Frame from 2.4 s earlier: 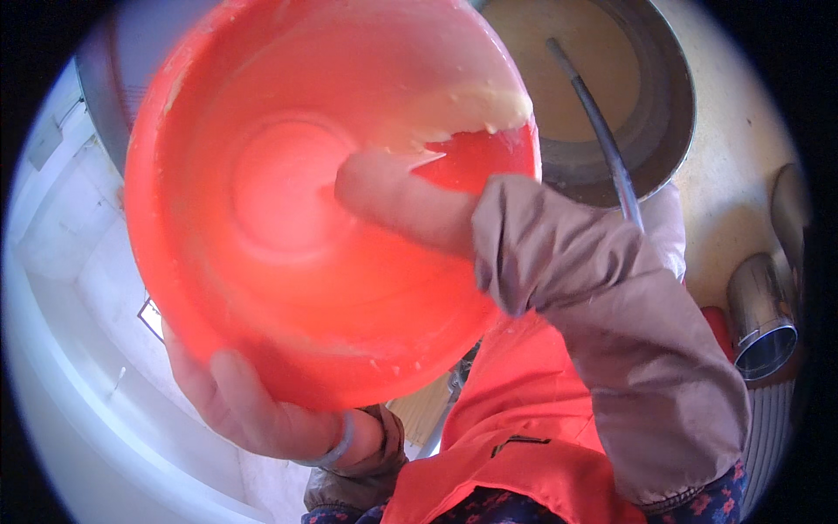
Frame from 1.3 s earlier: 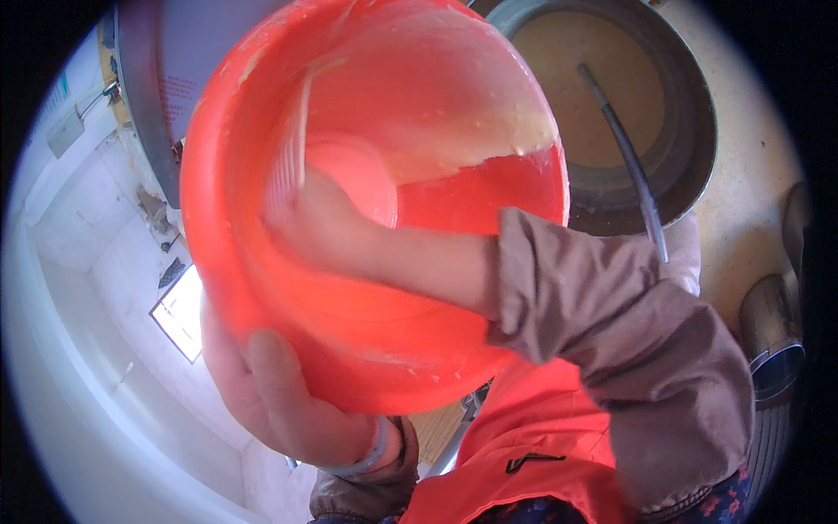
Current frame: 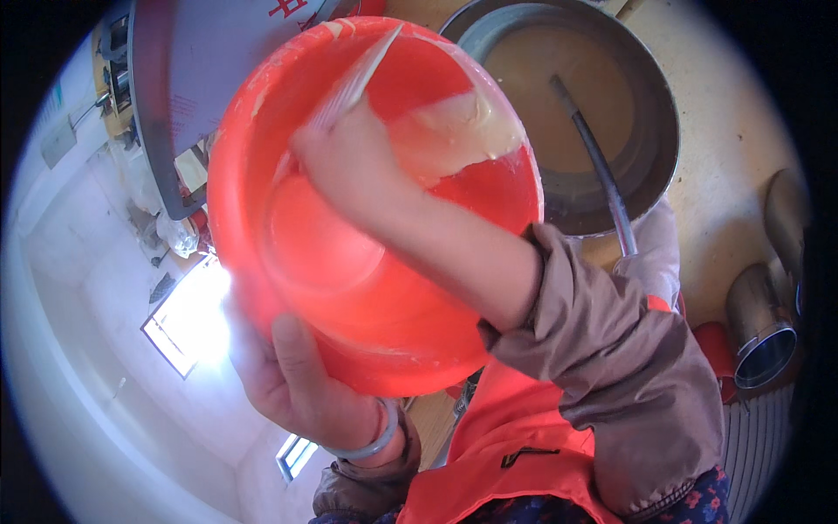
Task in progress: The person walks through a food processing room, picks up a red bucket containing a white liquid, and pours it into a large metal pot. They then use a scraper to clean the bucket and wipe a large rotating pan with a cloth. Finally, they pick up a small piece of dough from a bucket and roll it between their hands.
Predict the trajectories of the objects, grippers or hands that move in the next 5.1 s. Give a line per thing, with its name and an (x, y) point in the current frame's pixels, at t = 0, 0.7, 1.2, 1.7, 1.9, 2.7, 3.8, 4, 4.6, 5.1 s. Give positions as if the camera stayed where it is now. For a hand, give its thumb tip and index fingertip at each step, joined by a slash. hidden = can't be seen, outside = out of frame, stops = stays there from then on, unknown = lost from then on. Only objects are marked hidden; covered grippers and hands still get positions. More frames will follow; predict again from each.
red plastic bucket with batter smears: (373, 210) (368, 208) (366, 220) (361, 213) (361, 218) (352, 208) (353, 207) (352, 208) (354, 213) (352, 203)
white slotted plastic scraper: (343, 98) (352, 282) (358, 138) (342, 164) (336, 175) (326, 169) (360, 211) (322, 163) (351, 208) (412, 269)
left hand: (277, 316)/(251, 257) (260, 334)/(243, 276) (283, 344)/(260, 292) (285, 342)/(254, 290) (285, 352)/(258, 296) (333, 346)/(268, 297) (396, 368)/(289, 321) (403, 361)/(290, 323) (407, 372)/(293, 321) (379, 339)/(298, 319)
right hand: (316, 130)/(317, 134) (367, 277)/(350, 277) (322, 184)/(328, 177) (328, 275)/(322, 265) (333, 211)/(333, 207) (334, 192)/(328, 193) (329, 216)/(325, 216) (317, 213)/(310, 211) (351, 237)/(348, 234) (364, 297)/(366, 297)

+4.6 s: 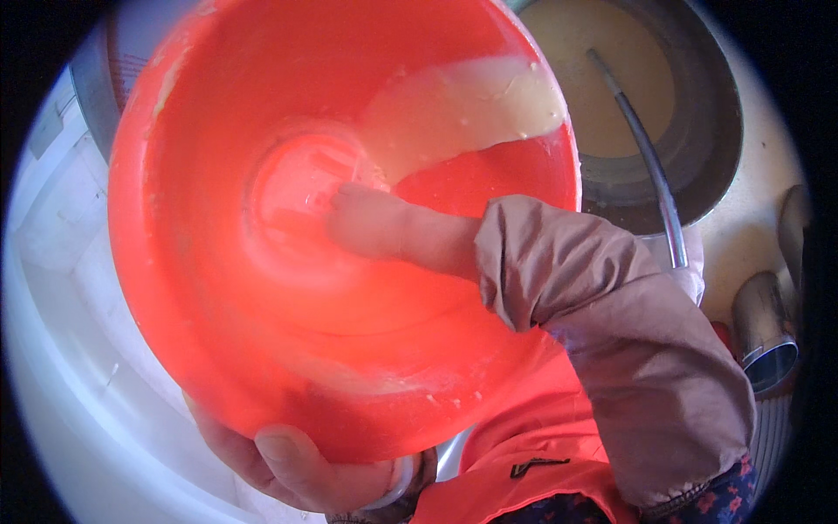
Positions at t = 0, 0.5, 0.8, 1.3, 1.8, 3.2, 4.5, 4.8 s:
red plastic bucket with batter smears: (343, 220) (340, 202) (353, 191) (367, 186) (268, 225) (349, 177) (705, 136) (730, 146)
white slotted plastic scraper: (343, 190) (416, 264) (413, 180) (326, 164) hidden (339, 149) (551, 85) (576, 77)
left hand: (429, 467)/(249, 426) (388, 427)/(257, 423) (421, 430)/(274, 430) (463, 444)/(301, 423) (373, 402)/(257, 316) (284, 444)/(199, 331) (747, 265)/(769, 137) (750, 253)/(767, 152)
right hand: (342, 226)/(338, 222) (358, 299)/(360, 298) (357, 220)/(362, 217) (323, 216)/(330, 195) (351, 236)/(349, 212) (344, 203)/(323, 181) (549, 134)/(524, 104) (580, 121)/(559, 89)

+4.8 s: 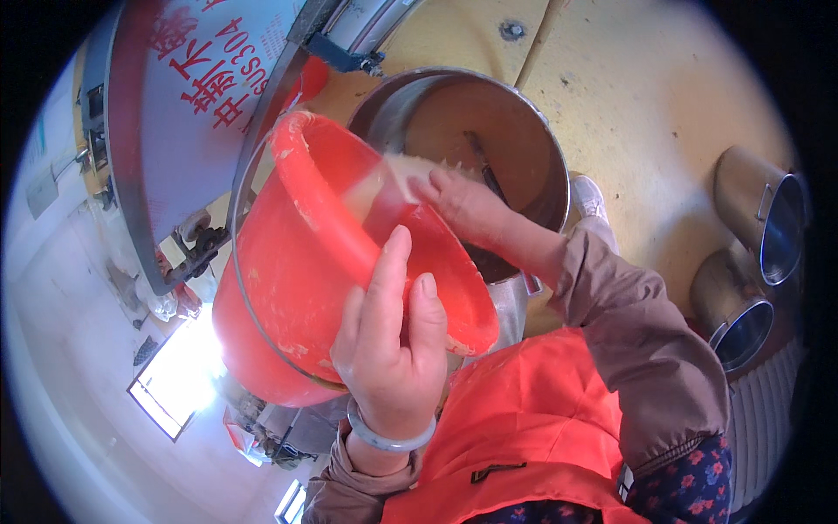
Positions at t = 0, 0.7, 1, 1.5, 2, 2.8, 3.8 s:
red plastic bucket with batter smears: (343, 262) (351, 258) (344, 251) (325, 248) (353, 246) (355, 255) (309, 255)
white slotted plastic scraper: (426, 179) (453, 195) (403, 226) (355, 258) (426, 178) (438, 188) (329, 243)
left hand: (422, 282)/(398, 236) (351, 331)/(326, 290) (337, 358)/(316, 316) (330, 367)/(303, 330) (369, 324)/(347, 280) (358, 339)/(335, 299) (329, 378)/(303, 348)
right hand: (433, 212)/(415, 193) (429, 229)/(422, 222) (351, 349)/(351, 347) (342, 300)/(330, 293) (422, 212)/(409, 182) (425, 217)/(419, 203) (329, 294)/(323, 290)

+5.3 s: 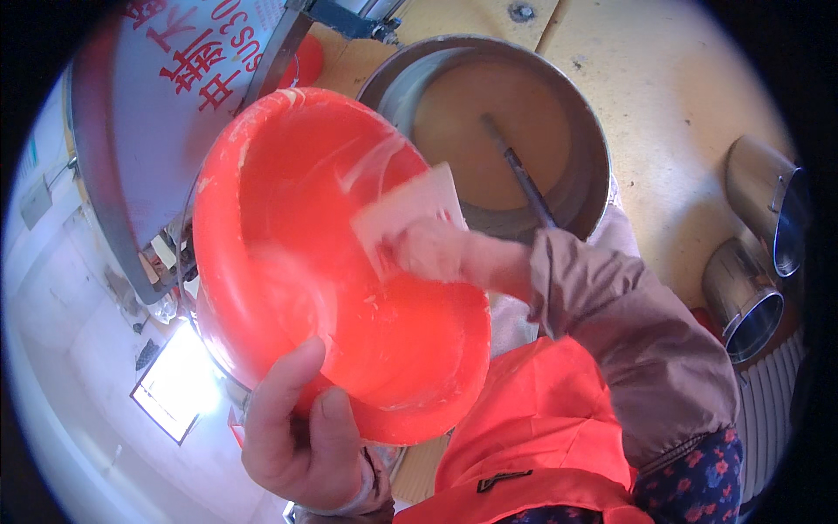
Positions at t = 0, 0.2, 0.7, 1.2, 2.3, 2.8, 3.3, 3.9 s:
red plastic bucket with batter smears: (338, 269) (327, 268) (335, 285) (332, 295) (312, 296) (322, 302) (312, 311) (304, 317)
white slotted plastic scraper: (409, 216) (389, 182) (452, 150) (453, 162) (460, 276) (447, 166) (461, 160) (326, 280)
left hand: (330, 393)/(300, 345) (312, 390)/(292, 350) (316, 389)/(288, 348) (313, 397)/(292, 367) (288, 404)/(273, 382) (283, 409)/(272, 387) (282, 413)/(271, 396) (287, 413)/(273, 399)
right hand: (404, 259)/(396, 260) (390, 220)/(372, 215) (459, 191)/(449, 157) (460, 156)/(455, 153) (500, 276)/(490, 265) (462, 162)/(464, 153) (466, 193)/(467, 178) (298, 164)/(303, 103)

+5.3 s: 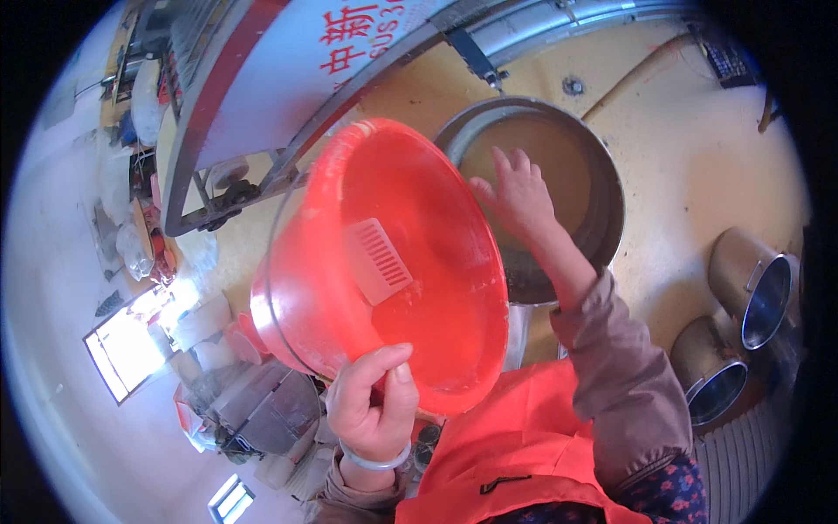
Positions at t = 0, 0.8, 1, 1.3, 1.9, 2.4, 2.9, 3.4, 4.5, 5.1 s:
red plastic bucket with batter smears: (386, 269) (386, 278) (388, 281) (381, 291) (355, 303) (349, 347) (358, 342) (329, 293) (336, 281) (336, 281)
left hand: (399, 362)/(397, 349) (369, 370)/(367, 361) (357, 377)/(354, 369) (348, 380)/(343, 374) (298, 386)/(294, 377) (328, 392)/(318, 383) (358, 368)/(361, 368) (344, 317)/(349, 314) (482, 401)/(482, 401) (387, 303)/(393, 298)
right hand: (479, 184)/(496, 148) (485, 211)/(496, 198) (494, 204)/(515, 198) (441, 185)/(468, 162) (494, 260)/(510, 283) (505, 240)/(521, 220) (513, 259)/(522, 234) (498, 260)/(493, 237) (368, 322)/(359, 299) (341, 318)/(337, 298)

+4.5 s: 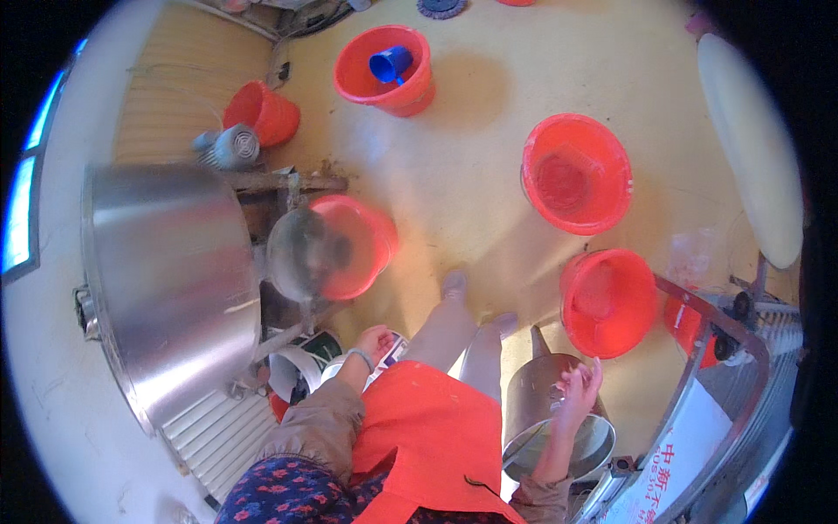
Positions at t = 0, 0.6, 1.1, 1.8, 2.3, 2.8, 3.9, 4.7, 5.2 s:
red plastic bucket with batter smears: (576, 174) (576, 174) (555, 159) (454, 191) (466, 341) (442, 339) (366, 240) (356, 251) (356, 251)
red plastic bucket of pale liquid: (351, 245) (351, 245) (351, 245) (351, 245) (351, 245) (372, 248) (440, 151) stops
left hand: (386, 324)/(386, 325) (523, 223)/(520, 221) (541, 184)/(536, 193) (473, 294)/(468, 288) (532, 368)/(527, 367) (497, 345)/(494, 344) (383, 262)/(381, 264) (461, 202)/(447, 203) (461, 214)/(445, 214)
right hand: (578, 373)/(596, 360) (591, 305)/(605, 297) (614, 246)/(622, 235) (494, 42)/(494, 35) (411, 170)/(421, 156) (374, 203)/(375, 206) (477, 101)/(478, 99) (482, 104)/(494, 96) (481, 103)/(492, 98)

